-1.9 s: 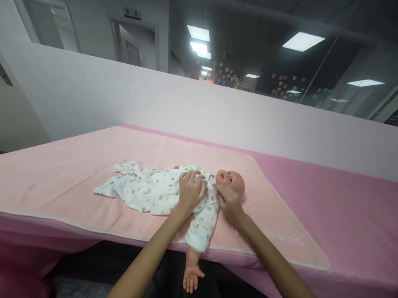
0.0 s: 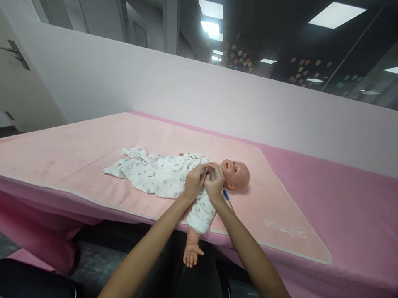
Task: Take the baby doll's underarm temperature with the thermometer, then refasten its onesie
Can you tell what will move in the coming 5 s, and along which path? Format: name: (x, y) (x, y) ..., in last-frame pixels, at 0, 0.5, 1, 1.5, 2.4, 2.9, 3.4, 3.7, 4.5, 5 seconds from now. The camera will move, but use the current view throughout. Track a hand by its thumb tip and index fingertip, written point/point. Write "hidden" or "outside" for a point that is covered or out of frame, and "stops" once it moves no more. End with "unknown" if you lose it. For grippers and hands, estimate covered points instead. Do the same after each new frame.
left hand: (206, 170)/(209, 168) (206, 171)/(210, 167) (190, 172)/(193, 169) (195, 176)/(196, 178) (192, 173)/(194, 173) (193, 174)/(194, 176) (188, 174)/(190, 176) (179, 175)/(183, 175) (178, 173)/(181, 172) (182, 176)/(182, 172)
right hand: (211, 174)/(207, 166) (213, 172)/(209, 164) (213, 171)/(206, 167) (200, 177)/(198, 175) (197, 175)/(195, 174) (199, 174)/(196, 172) (202, 173)/(198, 172) stops

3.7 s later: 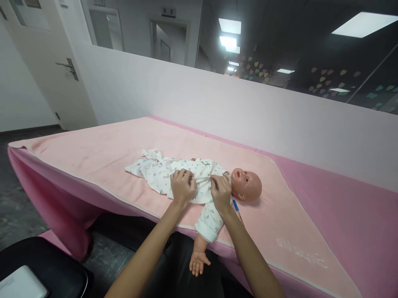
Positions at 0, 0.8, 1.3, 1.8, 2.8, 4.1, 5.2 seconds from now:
glass thermometer with blue end: (239, 213) (239, 213) (239, 213) (239, 213) (239, 213) (239, 213) (245, 220)
left hand: (191, 179)/(194, 180) (190, 177)/(193, 176) (194, 180)/(194, 176) (193, 179)/(194, 177) (193, 179)/(196, 176) (215, 168)/(216, 168) (207, 161)/(205, 165)
right hand: (214, 179)/(209, 178) (214, 179)/(210, 179) (215, 179)/(210, 179) (214, 179)/(209, 179) (214, 179)/(210, 179) (231, 201)/(229, 191) (254, 222)/(253, 225)

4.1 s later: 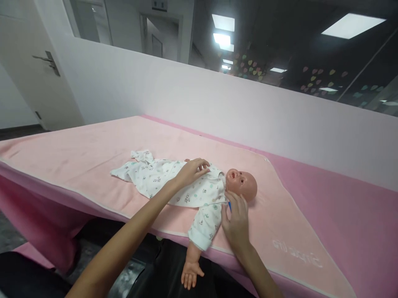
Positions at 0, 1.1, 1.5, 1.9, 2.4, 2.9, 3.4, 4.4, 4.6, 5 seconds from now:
glass thermometer with blue end: (233, 211) (241, 223) (225, 179) (214, 166) hidden hidden hidden hidden hidden hidden
left hand: (209, 170)/(210, 170) (201, 163)/(199, 166) (214, 161)/(212, 163) (216, 163)/(216, 165) (214, 159)/(214, 162) (199, 174)/(208, 166) (166, 168)/(172, 174) (206, 163)/(199, 165) (205, 165)/(198, 161) (206, 165)/(194, 171)
right hand: (226, 205)/(224, 194) (251, 226)/(249, 228) (233, 181)/(231, 180) (218, 166)/(217, 162) (211, 159)/(215, 156) (214, 161)/(215, 160) (223, 179)/(219, 182) (250, 170)/(240, 172) (252, 173)/(237, 175) (254, 172)/(252, 172)

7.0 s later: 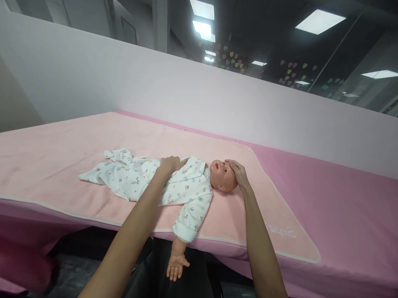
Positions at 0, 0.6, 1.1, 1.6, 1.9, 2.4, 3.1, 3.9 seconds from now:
right hand: (230, 162)/(226, 162) (233, 163)/(221, 166) (236, 158)/(232, 157) (233, 160)/(226, 165) (233, 162)/(228, 165) (237, 164)/(234, 169) (238, 159)/(232, 160) (242, 167)/(240, 175)

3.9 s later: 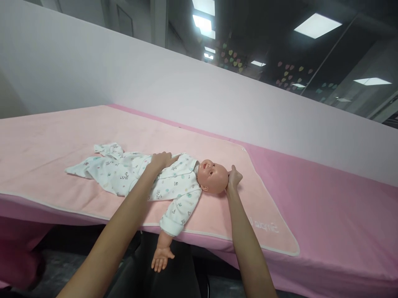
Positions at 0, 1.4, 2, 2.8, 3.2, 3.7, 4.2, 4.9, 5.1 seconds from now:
left hand: (180, 156)/(171, 159) (181, 156)/(171, 159) (181, 156)/(171, 159) (180, 156)/(170, 158) (180, 156)/(170, 158) (181, 156)/(171, 159) (180, 156)/(171, 159) (180, 157)/(181, 158) (187, 168)/(188, 164)
right hand: (232, 166)/(230, 174) (225, 161)/(213, 165) (235, 164)/(229, 173) (224, 160)/(214, 164) (222, 164)/(212, 164) (218, 161)/(215, 162) (223, 160)/(217, 161) (223, 163)/(213, 165) (229, 164)/(226, 167)

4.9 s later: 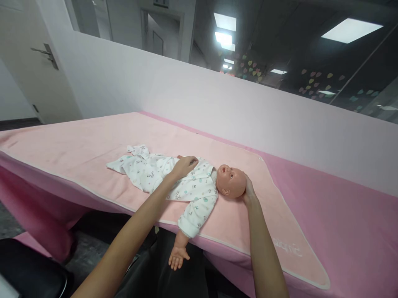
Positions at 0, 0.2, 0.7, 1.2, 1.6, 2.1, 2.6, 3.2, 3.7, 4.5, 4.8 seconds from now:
glass thermometer with blue end: hidden hidden hidden hidden (227, 157) (201, 152) (200, 146) (195, 148) (214, 178) (229, 209) (230, 213)
left hand: (199, 161)/(199, 163) (206, 172)/(207, 169) (197, 157)/(195, 165) (197, 157)/(198, 163) (206, 172)/(204, 177) (206, 171)/(202, 178) (206, 171)/(202, 178) (205, 171)/(203, 177) (206, 171)/(204, 177) (206, 169)/(209, 173) (205, 169)/(206, 171)
right hand: (241, 171)/(230, 172) (246, 173)/(243, 175) (212, 171)/(210, 173) (212, 167)/(209, 169) (239, 166)/(236, 165) (222, 162)/(219, 158) (220, 156)/(217, 157) (217, 158)/(215, 154) (232, 188)/(229, 185) (239, 217)/(238, 208) (207, 178)/(206, 171)

